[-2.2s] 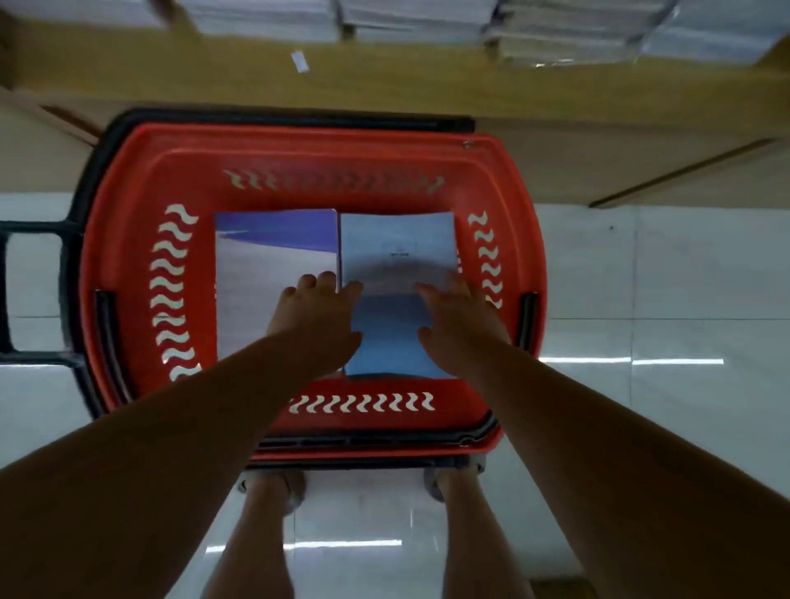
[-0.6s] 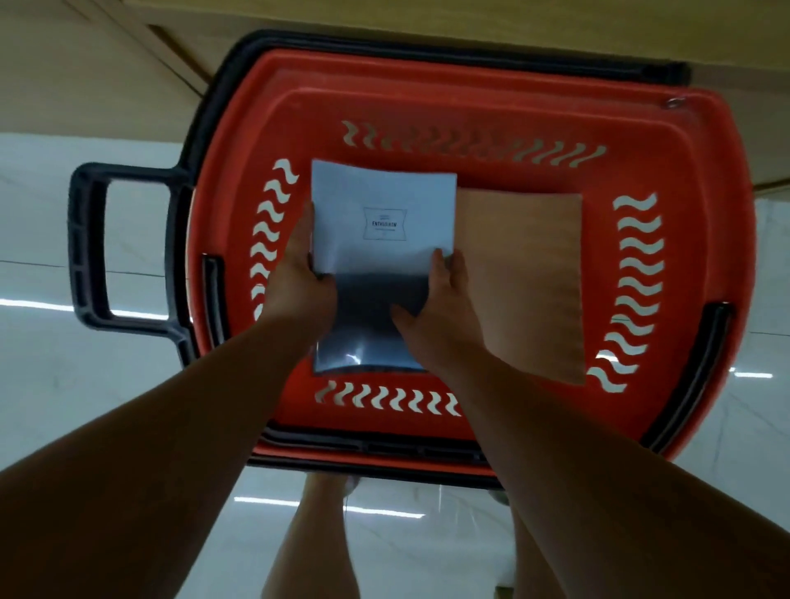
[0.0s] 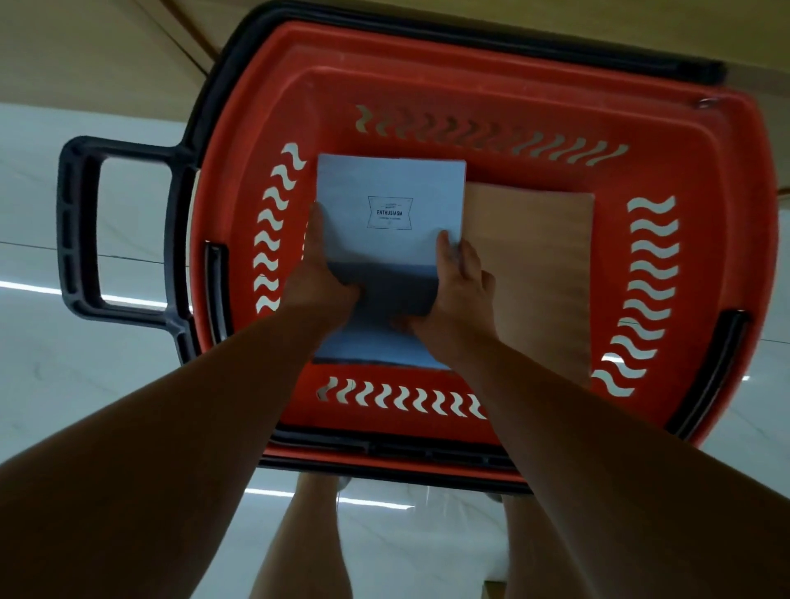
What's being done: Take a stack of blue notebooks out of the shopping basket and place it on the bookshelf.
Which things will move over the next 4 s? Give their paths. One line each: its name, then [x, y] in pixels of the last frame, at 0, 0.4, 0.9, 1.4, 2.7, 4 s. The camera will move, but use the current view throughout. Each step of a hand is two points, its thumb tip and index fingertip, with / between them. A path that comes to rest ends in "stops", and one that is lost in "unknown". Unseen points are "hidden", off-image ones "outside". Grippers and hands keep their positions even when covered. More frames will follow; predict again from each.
stack of blue notebooks: [388, 261] [394, 256] [416, 250] hidden hidden hidden
left hand: [357, 286]/[309, 206] [364, 279]/[314, 186] [403, 281]/[377, 154] unknown
right hand: [399, 316]/[447, 229] [412, 290]/[453, 222] [438, 267]/[452, 233] unknown

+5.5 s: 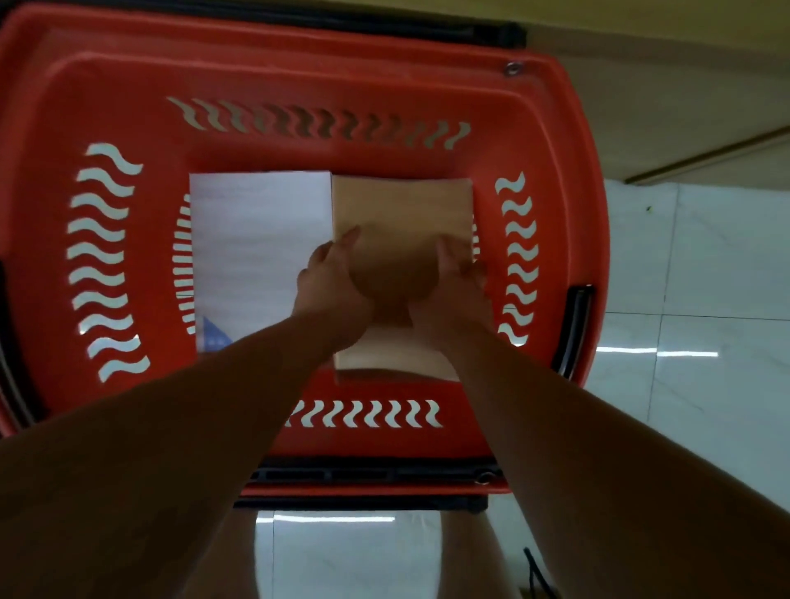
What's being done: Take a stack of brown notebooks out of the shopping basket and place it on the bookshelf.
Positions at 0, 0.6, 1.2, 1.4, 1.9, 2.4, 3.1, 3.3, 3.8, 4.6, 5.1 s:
stack of brown notebooks: [402, 277] [401, 270] [238, 259] [241, 263] [247, 257] [239, 252] hidden hidden hidden hidden hidden
left hand: [371, 292]/[353, 230] [383, 260]/[331, 190] [216, 266]/[171, 182] [201, 251]/[171, 201] [220, 281]/[210, 256] [220, 267]/[171, 180] unknown
right hand: [415, 297]/[444, 232] [399, 272]/[448, 227] [284, 290]/[326, 221] [289, 305]/[323, 219] [278, 292]/[327, 214] [262, 275]/[340, 206] unknown

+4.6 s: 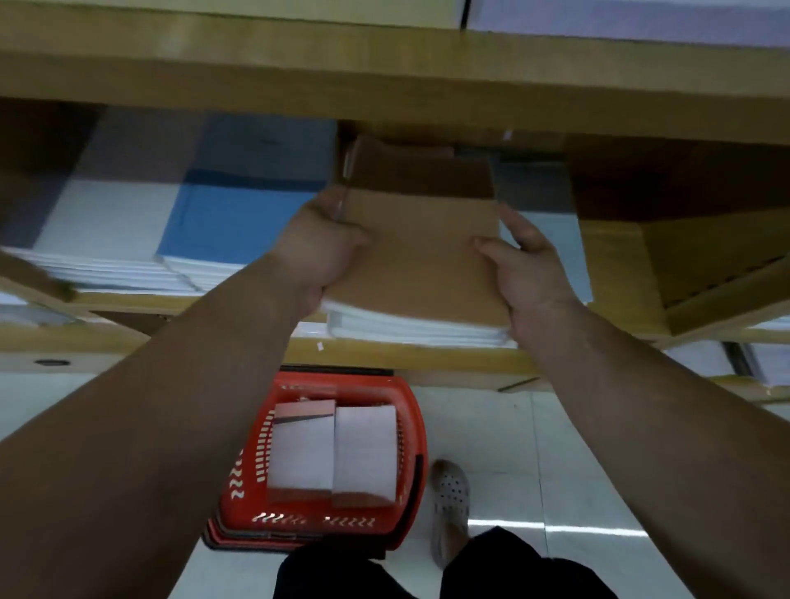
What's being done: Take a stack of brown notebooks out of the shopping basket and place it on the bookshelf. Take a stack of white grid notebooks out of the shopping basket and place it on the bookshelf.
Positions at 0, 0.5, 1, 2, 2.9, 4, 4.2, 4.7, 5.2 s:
stack of brown notebooks: [420, 237] [402, 208] [398, 198] [401, 196] hidden hidden hidden hidden hidden
stack of white grid notebooks: [365, 453] [365, 453] [365, 453] [365, 453] [365, 453] [364, 450] [364, 449] [331, 443] [303, 442]
left hand: [373, 241]/[375, 203] [382, 295]/[359, 224] [359, 281]/[346, 204] [353, 289]/[337, 196] [292, 476]/[285, 423] [354, 450]/[339, 429] [350, 449]/[333, 424] [312, 440]/[312, 411] [286, 448]/[274, 422]
right hand: [476, 239]/[490, 206] [448, 206]/[457, 191] [436, 243]/[439, 206] [415, 283]/[466, 196] [352, 466]/[360, 421] [356, 468]/[379, 428] [353, 460]/[383, 429] [338, 444]/[366, 428] [309, 459]/[335, 428]

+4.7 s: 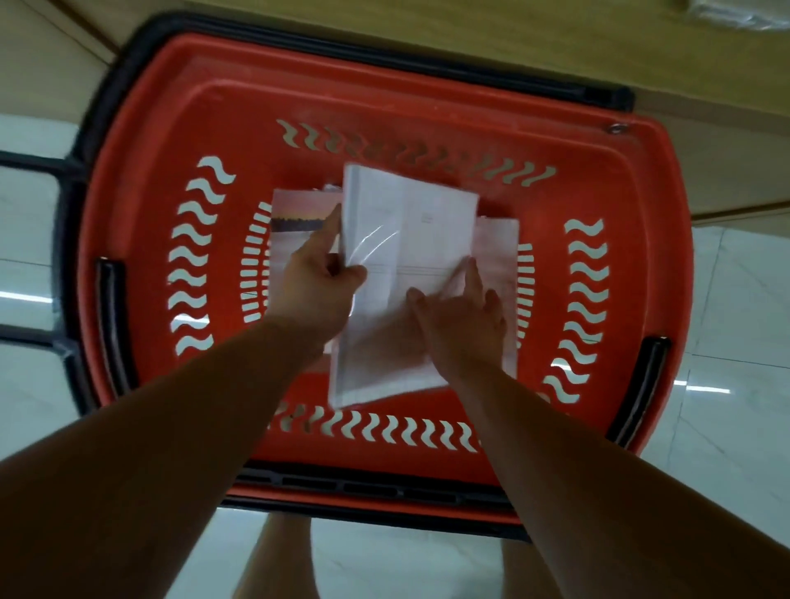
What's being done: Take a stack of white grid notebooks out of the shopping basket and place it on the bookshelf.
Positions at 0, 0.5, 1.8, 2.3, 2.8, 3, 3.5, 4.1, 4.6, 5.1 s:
stack of white grid notebooks: [402, 285] [331, 273] [435, 294] [454, 294] [446, 291] [446, 290] [448, 300] [469, 318] hidden hidden
left hand: [360, 273]/[359, 206] [297, 281]/[268, 229] [385, 304]/[365, 224] [416, 319]/[383, 254] [416, 312]/[383, 247] [419, 306]/[380, 245] [425, 305]/[402, 247] [433, 303]/[412, 245] unknown
right hand: [412, 288]/[466, 261] [345, 309]/[398, 254] [468, 291]/[516, 250] [467, 299]/[520, 259] [467, 289]/[517, 249] [467, 285]/[518, 247] [480, 285]/[520, 236] [521, 302]/[557, 237] unknown

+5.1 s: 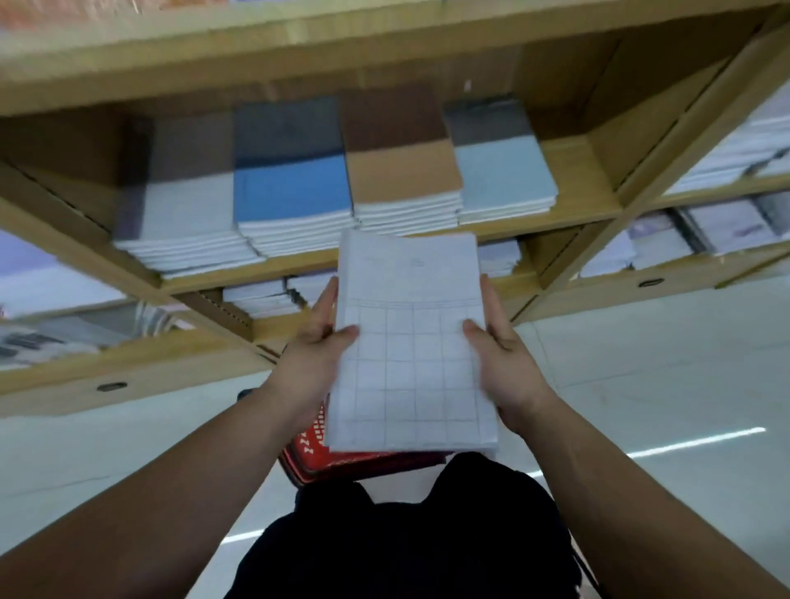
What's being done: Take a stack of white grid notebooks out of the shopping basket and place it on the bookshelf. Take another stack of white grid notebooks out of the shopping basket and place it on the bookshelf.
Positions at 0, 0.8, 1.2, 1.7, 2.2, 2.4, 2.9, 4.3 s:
stack of white grid notebooks: [411, 342] [562, 149] [517, 124] [513, 125] [510, 126] [514, 123] [499, 127] hidden
left hand: [357, 329]/[347, 279] [537, 144]/[524, 122] [498, 191]/[473, 132] [489, 192]/[464, 127] [506, 177]/[465, 129] [505, 183]/[467, 125] [359, 372]/[337, 319] [351, 397]/[338, 388]
right hand: [468, 317]/[479, 271] [601, 134]/[603, 101] [541, 105]/[538, 98] [546, 125]/[540, 123] [537, 117]/[528, 132] [541, 111]/[539, 121] [410, 320]/[408, 294] [373, 395]/[371, 389]

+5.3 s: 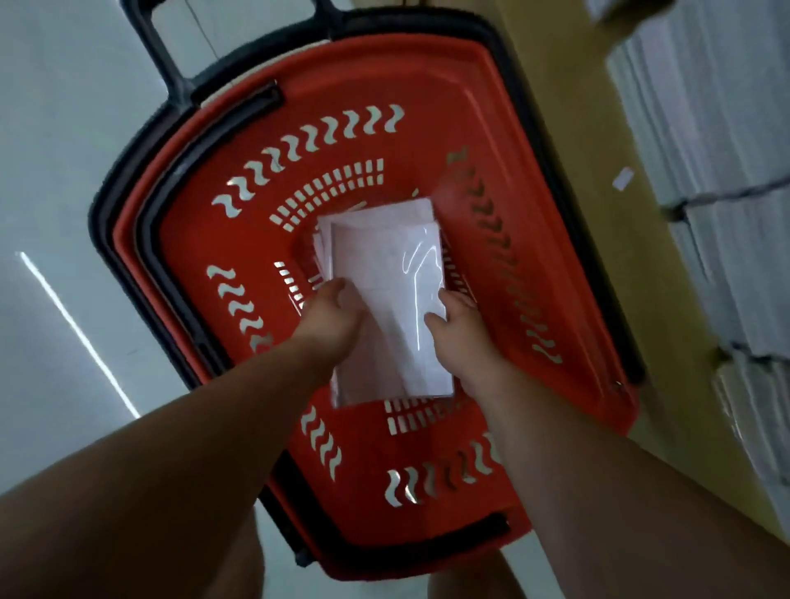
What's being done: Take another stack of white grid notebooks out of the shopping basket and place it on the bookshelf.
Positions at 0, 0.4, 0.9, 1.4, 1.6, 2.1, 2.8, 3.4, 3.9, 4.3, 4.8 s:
stack of white wide-grid notebooks: [388, 305] [390, 291] [393, 288] [393, 291] [396, 293] [401, 302] [447, 367] hidden hidden hidden hidden
left hand: [362, 303]/[345, 275] [384, 287]/[347, 267] [364, 295]/[323, 262] [370, 302]/[325, 268] [387, 301]/[327, 270] [379, 302]/[342, 269] [382, 365]/[295, 236] unknown
right hand: [427, 312]/[438, 290] [424, 302]/[436, 264] [420, 286]/[444, 239] [425, 291]/[443, 243] [430, 289]/[449, 244] [436, 285]/[454, 240] [544, 331]/[586, 225] unknown

